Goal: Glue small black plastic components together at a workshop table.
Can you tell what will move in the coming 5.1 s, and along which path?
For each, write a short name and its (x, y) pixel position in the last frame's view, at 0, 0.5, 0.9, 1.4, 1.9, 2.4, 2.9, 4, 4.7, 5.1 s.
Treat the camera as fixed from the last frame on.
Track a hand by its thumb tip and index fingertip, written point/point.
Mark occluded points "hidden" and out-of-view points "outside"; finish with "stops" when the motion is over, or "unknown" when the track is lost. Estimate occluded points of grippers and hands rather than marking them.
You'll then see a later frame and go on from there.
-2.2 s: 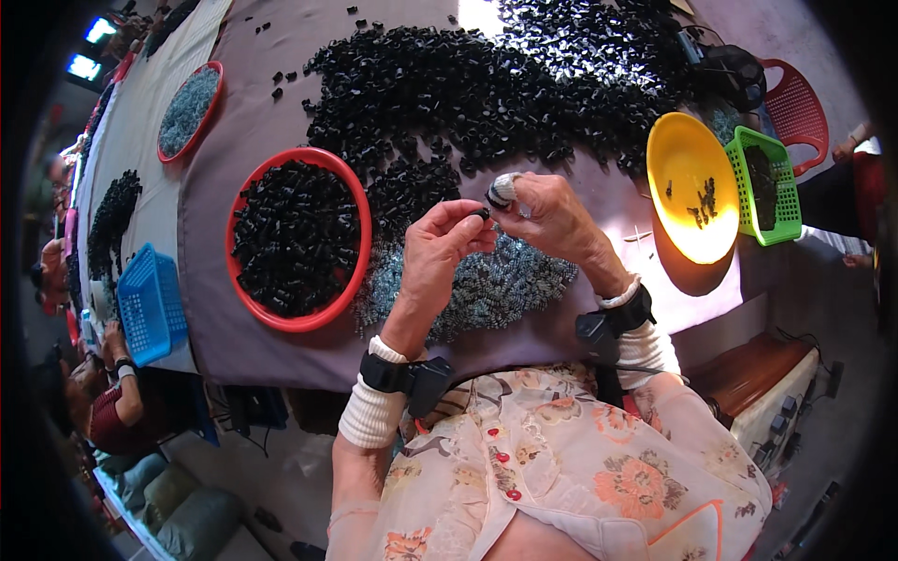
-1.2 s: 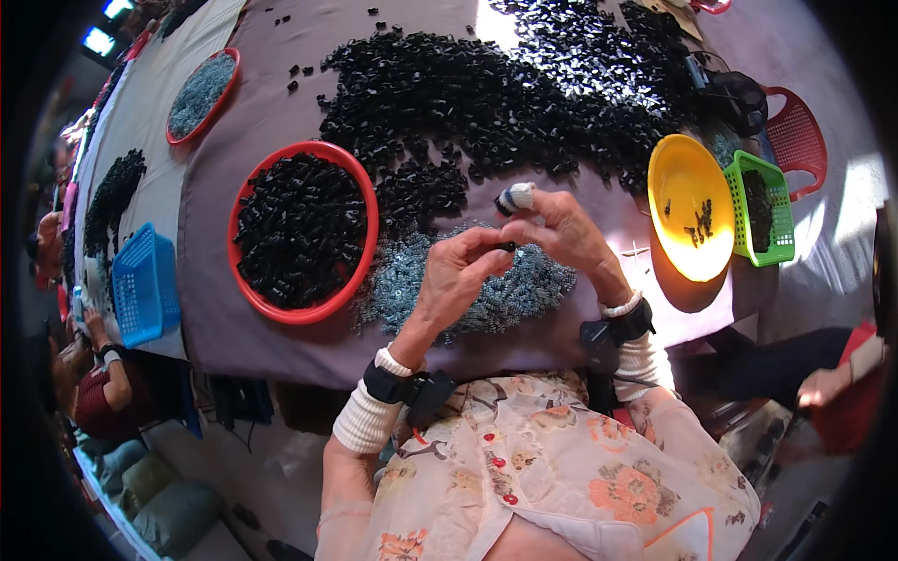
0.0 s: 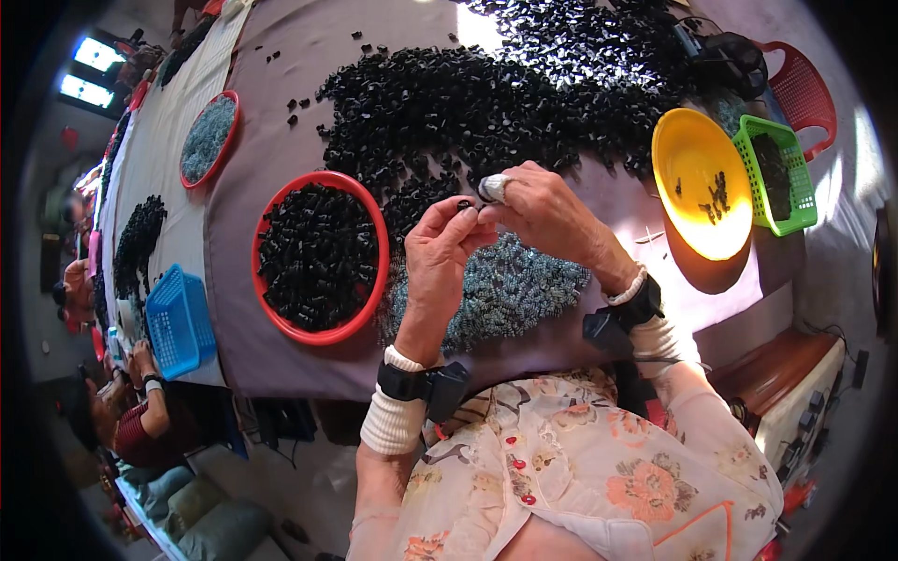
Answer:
small black plastic clip half: (464, 206) (476, 201) (480, 203) (485, 204) (498, 200) (500, 198) (493, 201) (502, 205) hidden hidden
small black plastic clip half: hidden hidden (488, 197) (493, 197) (503, 196) (504, 193) (497, 197) (506, 201) hidden hidden
left hand: (465, 212)/(470, 198) (479, 209)/(478, 190) (484, 211)/(481, 191) (491, 212)/(488, 190) (499, 211)/(500, 194) (497, 210)/(497, 189) (492, 213)/(492, 196) (475, 198)/(507, 212) (355, 221)/(378, 210) (336, 233)/(367, 224)
right hand: (490, 215)/(497, 209) (498, 205)/(503, 188) (498, 210)/(502, 195) (510, 200)/(512, 199) (518, 203)/(516, 197) (521, 199)/(516, 189) (517, 210)/(513, 205) (495, 219)/(517, 206) (504, 200)/(527, 184) (492, 179)/(495, 171)

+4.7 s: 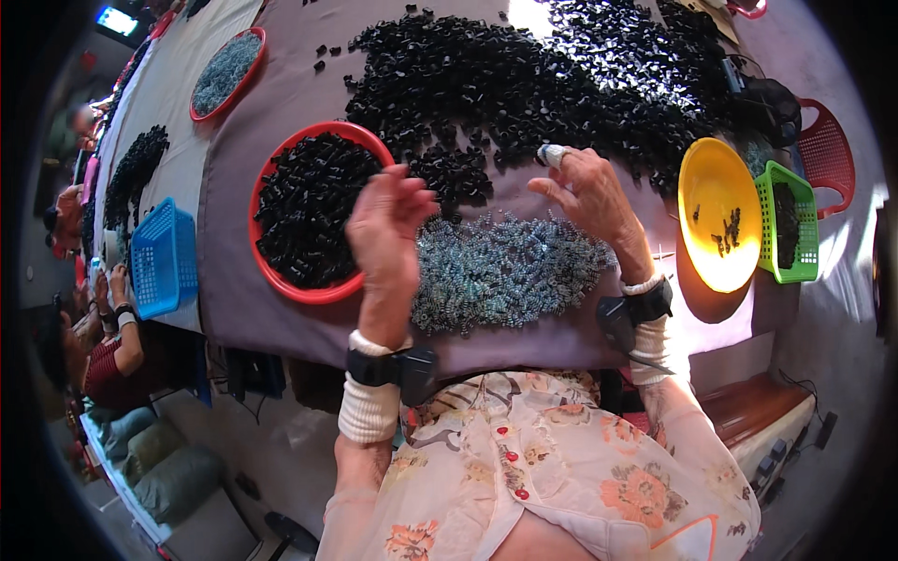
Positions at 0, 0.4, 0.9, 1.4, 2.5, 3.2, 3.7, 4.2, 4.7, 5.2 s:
small black plastic clip half: hidden hidden hidden hidden hidden hidden (464, 189) (487, 198) (516, 204) (526, 207)
left hand: (372, 180)/(398, 173) (348, 188)/(381, 185) (400, 184)/(416, 181) (421, 182)/(428, 177) (398, 179)/(402, 172) (411, 181)/(417, 172) (467, 195)/(464, 178) (493, 204)/(492, 189) (521, 211)/(520, 195) (532, 214)/(531, 197)
right hand: (529, 188)/(555, 177) (520, 165)/(524, 158) (464, 178)/(461, 169) (466, 172)/(472, 166) (479, 195)/(470, 193) (534, 165)/(532, 159) (546, 212)/(551, 206) (561, 197)/(572, 192) (537, 188)/(540, 184) (531, 199)/(533, 190)

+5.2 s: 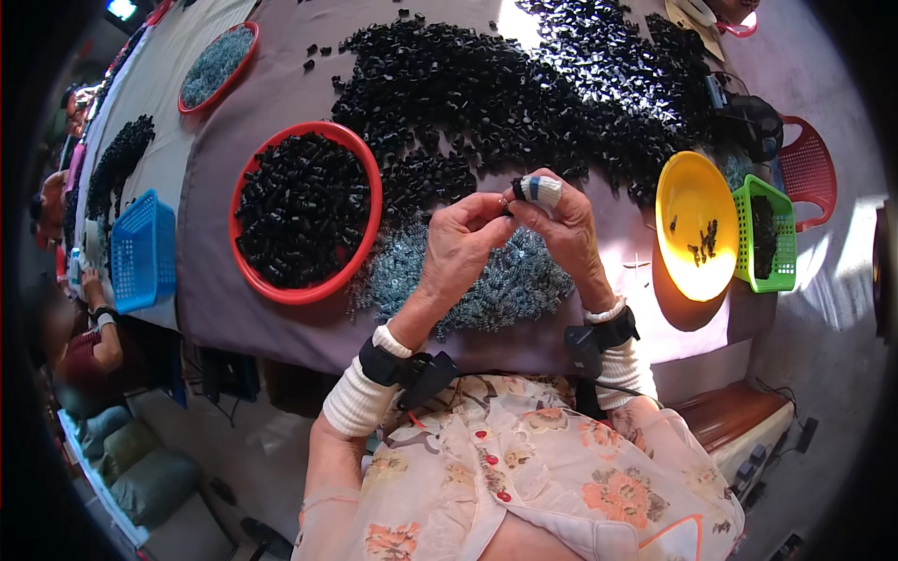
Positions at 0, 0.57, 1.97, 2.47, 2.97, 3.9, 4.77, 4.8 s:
small black plastic clip half: (507, 212) (506, 216) (449, 207) (402, 192) (411, 189) (472, 176) (492, 186) (491, 186)
left hand: (512, 219)/(512, 202) (506, 223)/(508, 207) (449, 215)/(450, 199) (403, 197)/(402, 182) (414, 196)/(413, 181) (471, 181)/(477, 171) (492, 194)/(494, 175) (493, 195)/(494, 176)
right hand: (512, 204)/(514, 196) (513, 210)/(511, 198) (494, 204)/(495, 194) (478, 189)/(477, 184) (474, 203)/(471, 199) (492, 199)/(499, 185) (510, 190)/(518, 181) (511, 191)/(518, 182)

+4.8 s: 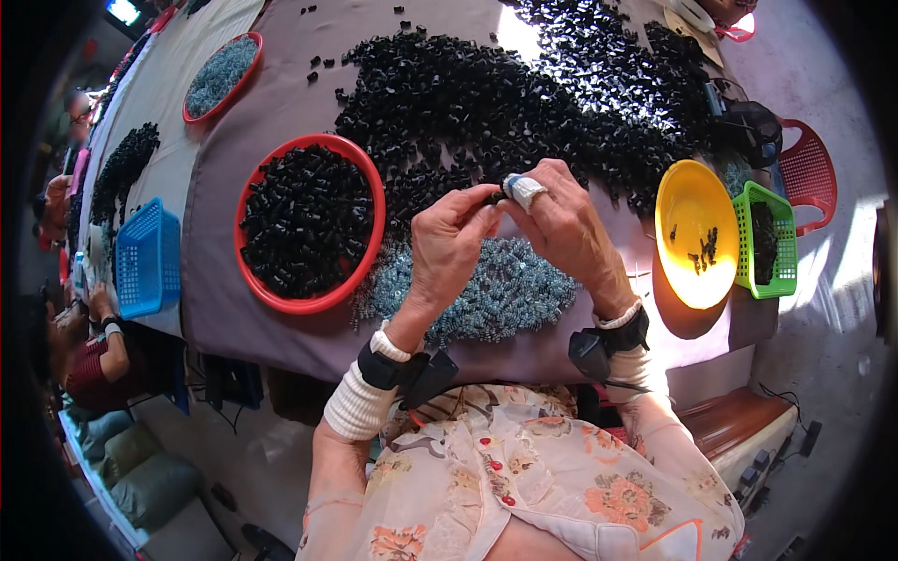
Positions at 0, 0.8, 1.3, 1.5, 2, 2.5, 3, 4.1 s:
small black plastic clip half: (492, 199) (497, 202) (497, 214) (497, 214) (495, 213) (499, 209) (508, 216) hidden
small black plastic clip half: (501, 194) (503, 200) (501, 211) (503, 210) (501, 211) (504, 204) (511, 212) hidden
left hand: (495, 207)/(495, 189) (489, 214)/(494, 195) (485, 224)/(494, 205) (488, 224)/(494, 206) (488, 222)/(491, 207) (485, 204)/(499, 208) (487, 205)/(505, 220) (362, 206)/(376, 202)
right hand: (512, 204)/(519, 195) (518, 212)/(513, 194) (521, 222)/(520, 218) (518, 224)/(517, 219) (511, 225)/(513, 221) (499, 221)/(518, 212) (502, 228)/(526, 224) (453, 186)/(447, 188)

